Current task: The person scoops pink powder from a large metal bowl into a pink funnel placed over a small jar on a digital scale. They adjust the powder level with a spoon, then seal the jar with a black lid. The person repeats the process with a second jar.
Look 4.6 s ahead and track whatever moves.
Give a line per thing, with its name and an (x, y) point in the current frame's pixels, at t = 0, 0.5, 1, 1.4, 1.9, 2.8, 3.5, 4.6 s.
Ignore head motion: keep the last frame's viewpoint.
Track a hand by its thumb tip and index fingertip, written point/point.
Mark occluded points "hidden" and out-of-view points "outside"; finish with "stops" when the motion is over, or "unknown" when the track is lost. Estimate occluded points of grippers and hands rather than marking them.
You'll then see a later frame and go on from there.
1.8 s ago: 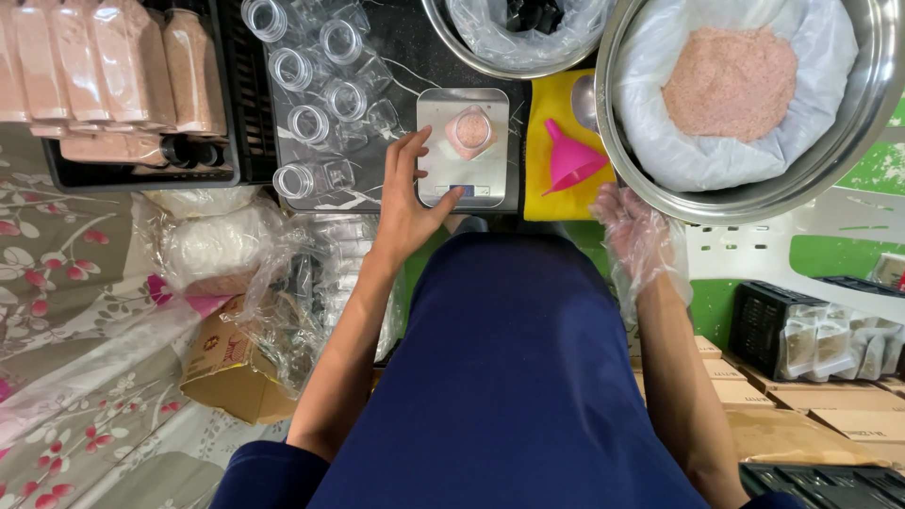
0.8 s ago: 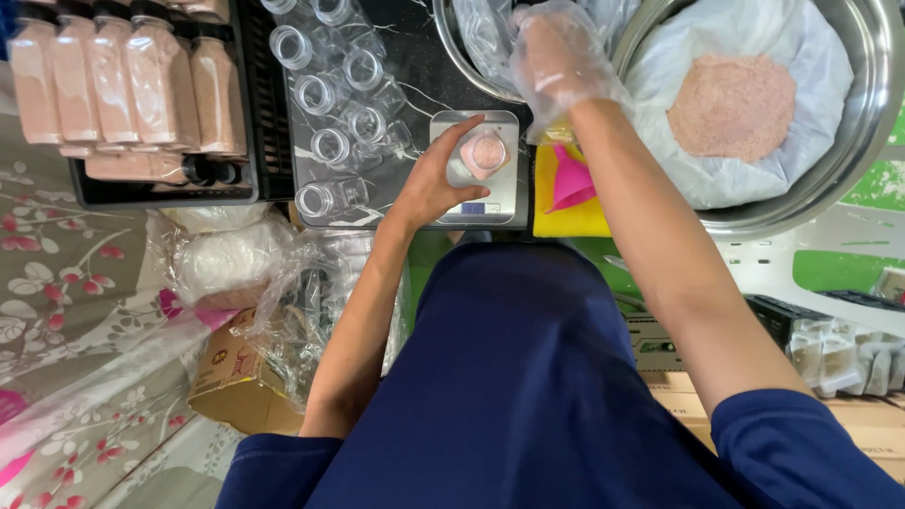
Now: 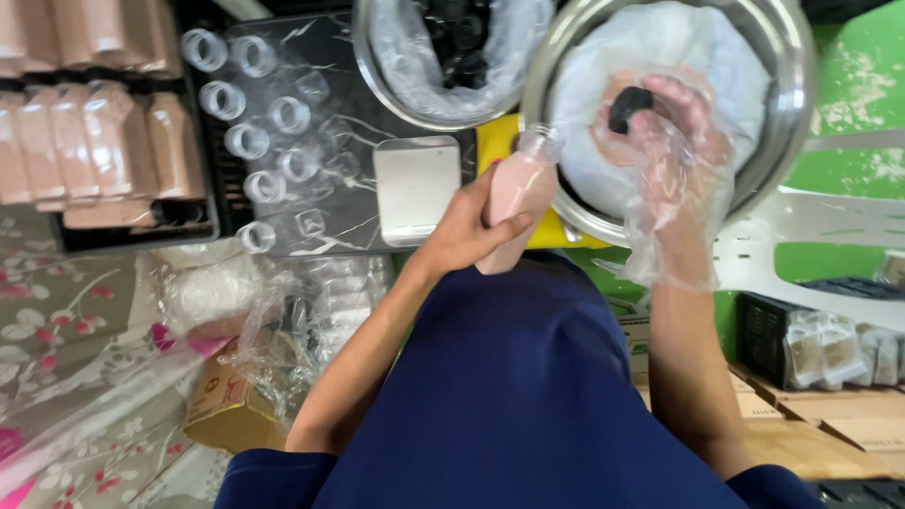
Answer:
clear jar of pink powder: (518, 198) (618, 211) (621, 198) (628, 193) (632, 171) (408, 187) (407, 199) (407, 199)
black lid: (628, 109) (699, 115) (659, 109) (637, 119) (668, 101) (437, 160) (445, 177) (437, 175)
metal spoon: (488, 167) (488, 167) (488, 167) (488, 167) (488, 167) (488, 167) (488, 167) (544, 184)
left hand: (528, 217)/(516, 170) (632, 206)/(607, 178) (631, 185)/(607, 177) (633, 185)/(602, 174) (604, 216)/(618, 139) (466, 197)/(423, 150) (463, 219)/(406, 146) (467, 190)/(437, 135)
right hand: (632, 119)/(641, 84) (683, 135)/(695, 118) (655, 120)/(663, 112) (649, 120)/(660, 111) (700, 121)/(693, 105) (414, 192)/(423, 139) (500, 232)/(503, 197) (584, 213)/(593, 212)

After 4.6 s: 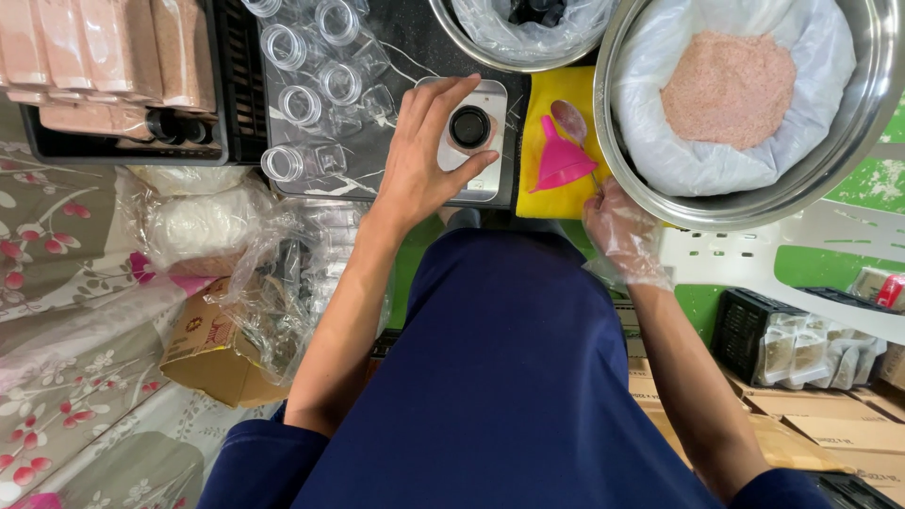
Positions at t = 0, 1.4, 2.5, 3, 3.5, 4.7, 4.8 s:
black lid: (470, 126) (544, 122) stops
pink funnel: (561, 160) (527, 173) (540, 187) (475, 112) (435, 100) (463, 119) (454, 116)
metal spoon: (584, 153) (720, 132) (710, 124) (732, 120) (693, 88) (525, 147) (518, 132)
left hand: (498, 148)/(476, 80) (507, 168)/(531, 143) (540, 257)/(522, 123) (491, 209)/(432, 49) (443, 177)/(397, 48) (464, 204)/(429, 66) (458, 203)/(419, 66)
right hand: (601, 193)/(609, 194) (764, 189)/(782, 158) (753, 191)/(769, 151) (811, 160)/(804, 164) (800, 150)/(806, 132) (604, 180)/(589, 168) (662, 172)/(657, 145)

